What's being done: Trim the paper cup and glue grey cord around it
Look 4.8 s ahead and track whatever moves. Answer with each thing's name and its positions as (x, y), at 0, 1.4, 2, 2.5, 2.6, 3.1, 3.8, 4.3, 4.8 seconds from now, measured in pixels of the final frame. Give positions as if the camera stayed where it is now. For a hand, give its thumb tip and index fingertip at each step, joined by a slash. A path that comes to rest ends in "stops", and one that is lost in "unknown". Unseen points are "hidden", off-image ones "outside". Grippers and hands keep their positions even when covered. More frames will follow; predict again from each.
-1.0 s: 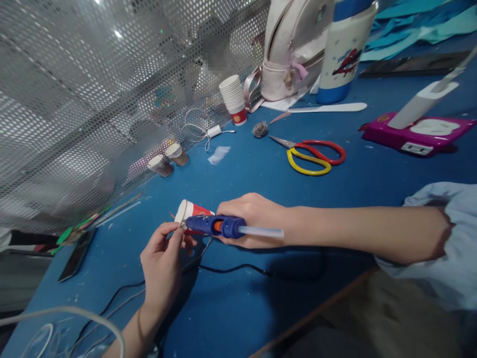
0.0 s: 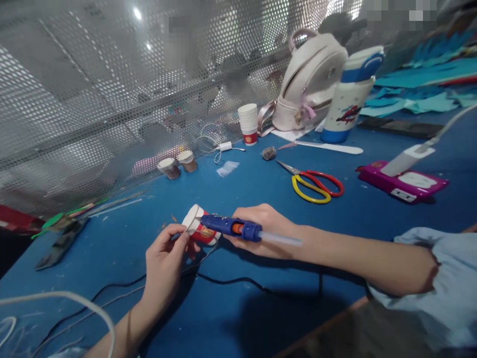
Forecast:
red and white paper cup: (202, 227) (205, 228) (204, 222) (205, 228) (205, 228) (202, 229) (191, 229) (192, 234) (194, 236)
blue hot glue gun: (233, 227) (234, 222) (223, 243) (231, 210) (235, 205) (236, 199) stops
grey cord: (200, 261) (203, 257) (194, 234) (204, 246) (205, 247) (202, 244) (190, 236) stops
left hand: (189, 231)/(189, 231) (190, 233)/(194, 236) (192, 233)/(197, 236) (188, 233)/(192, 236) (188, 233)/(190, 235) (186, 235)/(191, 237) (188, 237)/(193, 239) (189, 240)/(197, 244) (188, 243)/(196, 242)
right hand: (230, 239)/(234, 235) (229, 232)/(241, 237) (227, 255)/(230, 249) (226, 222)/(241, 230) (229, 216)/(244, 227) (236, 208)/(240, 209) (195, 235)/(199, 242) (198, 233)/(200, 241) (203, 229)/(203, 237)

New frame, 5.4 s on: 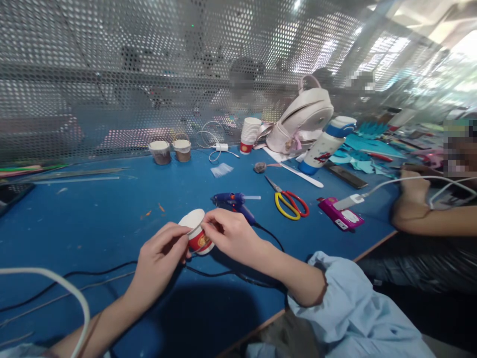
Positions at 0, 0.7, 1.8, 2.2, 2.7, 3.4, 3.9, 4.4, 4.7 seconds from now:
red and white paper cup: (196, 233) (196, 234) (194, 233) (195, 233) (196, 236) (196, 237) (192, 221) stops
grey cord: (196, 229) (197, 230) (194, 231) (195, 229) (196, 230) (196, 232) (193, 237) (195, 240) (196, 240)
left hand: (189, 236)/(195, 236) (187, 236)/(195, 237) (191, 235)/(192, 241) (192, 232)/(190, 236) (193, 233)/(192, 239) (193, 235)/(195, 241) (183, 227)/(184, 231) (178, 226)/(177, 224) (179, 229)/(178, 229)
right hand: (206, 224)/(204, 231) (206, 225)/(202, 227) (200, 235)/(193, 236) (205, 230)/(202, 236) (206, 229)/(205, 236) (204, 228)/(204, 237) (206, 263)/(202, 257) (238, 214)/(241, 209) (222, 207)/(227, 210)

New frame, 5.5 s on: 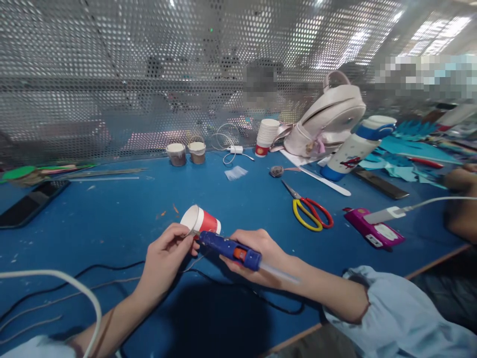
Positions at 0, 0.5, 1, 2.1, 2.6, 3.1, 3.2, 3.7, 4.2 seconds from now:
red and white paper cup: (201, 222) (201, 222) (203, 223) (204, 225) (204, 224) (204, 229) (205, 233) (205, 235) (206, 230)
blue hot glue gun: (230, 250) (230, 254) (234, 249) (238, 248) (238, 248) (242, 243) (244, 237) (245, 237) (237, 250)
grey cord: (195, 262) (194, 263) (197, 261) (200, 259) (200, 259) (201, 258) (198, 251) stops
left hand: (194, 236)/(194, 237) (193, 236)/(194, 238) (193, 237)/(193, 238) (192, 238)/(193, 240) (192, 239)/(193, 240) (190, 240)/(194, 242) (190, 241)/(193, 243) (188, 243)/(193, 248) (191, 241)/(195, 244)
right hand: (225, 258)/(229, 255) (227, 262)/(230, 256) (229, 258)/(234, 253) (229, 256)/(239, 255) (229, 257)/(239, 257) (230, 250)/(244, 254) (231, 245)/(247, 251) (236, 246)/(247, 253) (233, 259)/(240, 261)

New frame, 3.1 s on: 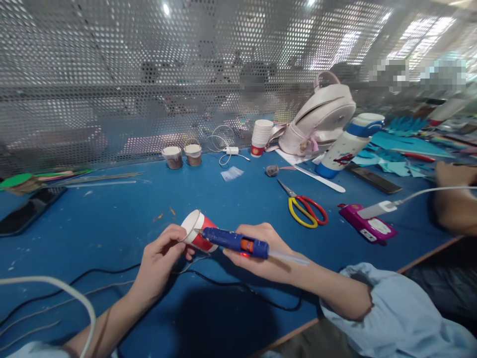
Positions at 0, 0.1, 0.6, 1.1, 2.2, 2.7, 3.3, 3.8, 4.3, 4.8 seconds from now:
red and white paper cup: (200, 230) (201, 233) (201, 235) (202, 230) (190, 223) (190, 223) (190, 230) (194, 237) (196, 240) (198, 242)
blue hot glue gun: (236, 242) (238, 236) (239, 236) (232, 249) (239, 208) stops
grey cord: (198, 259) (194, 251) (194, 253) (196, 252) (201, 245) (192, 232) stops
left hand: (187, 241)/(190, 242) (186, 242)/(190, 244) (184, 244)/(189, 249) (187, 241)/(191, 245) (182, 233)/(181, 232) (186, 236)/(186, 234) (189, 238)/(191, 238) stops
right hand: (225, 249)/(239, 253) (226, 244)/(242, 249) (230, 245)/(242, 251) (228, 258)/(235, 259) (249, 222)/(258, 221) (193, 234)/(198, 234) (197, 233)/(199, 239) (199, 230)/(201, 237) (203, 225)/(204, 233) (203, 227)/(204, 235)

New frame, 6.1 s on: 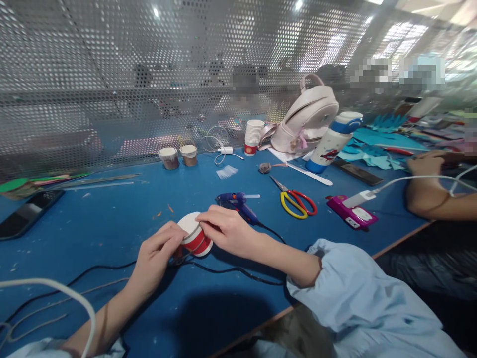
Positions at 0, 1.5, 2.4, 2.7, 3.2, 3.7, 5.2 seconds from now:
red and white paper cup: (195, 235) (191, 231) (186, 222) (180, 219) (180, 220) (182, 221) (186, 222)
blue hot glue gun: (236, 202) (236, 202) (236, 202) (227, 206) (214, 233) (213, 237) (211, 247)
grey cord: (192, 233) (193, 234) (205, 240) (202, 238) (192, 253) stops
left hand: (180, 233)/(188, 245) (189, 236)/(191, 242) (173, 226)/(171, 226) (169, 223)/(167, 222) (174, 230)/(174, 231) (177, 232)/(177, 233) (176, 231)/(178, 235)
right hand: (203, 222)/(194, 225) (201, 233)/(202, 238) (259, 188)/(251, 185) (229, 218)/(232, 213) (207, 244)/(213, 242) (206, 248)/(212, 246) (206, 255)/(211, 252)

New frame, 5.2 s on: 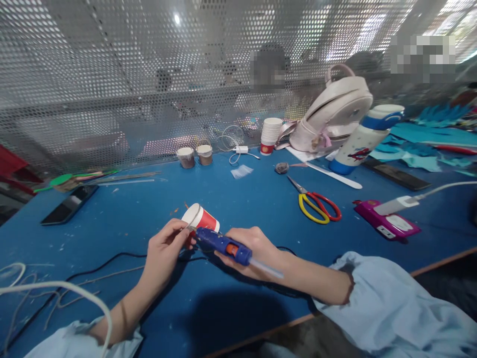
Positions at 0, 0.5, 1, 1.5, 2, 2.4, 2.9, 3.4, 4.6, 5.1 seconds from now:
red and white paper cup: (200, 220) (200, 223) (202, 224) (201, 225) (202, 221) (196, 220) (184, 213) (197, 222) (200, 237) (202, 240)
blue hot glue gun: (224, 246) (233, 230) (235, 223) (234, 226) (230, 237) (236, 205) (242, 207) stops
grey cord: (203, 252) (208, 250) (210, 251) (210, 250) (208, 251) (216, 245) (212, 241) (195, 236) (201, 235) (202, 235)
left hand: (191, 228)/(193, 231) (188, 227)/(191, 230) (187, 228)/(192, 231) (187, 229)/(190, 233) (188, 227)/(192, 231) (185, 225)/(185, 225) (176, 223)/(176, 222) (190, 234)/(194, 235) (191, 243)/(199, 242) (191, 241)/(199, 242)
right hand: (218, 253)/(224, 250) (222, 236)/(235, 244) (223, 230)/(234, 238) (222, 234)/(234, 241) (220, 245)/(231, 249) (231, 208)/(238, 213) (254, 229)/(270, 233) (199, 238)/(203, 236) (211, 232)/(212, 238) (213, 231)/(213, 236)

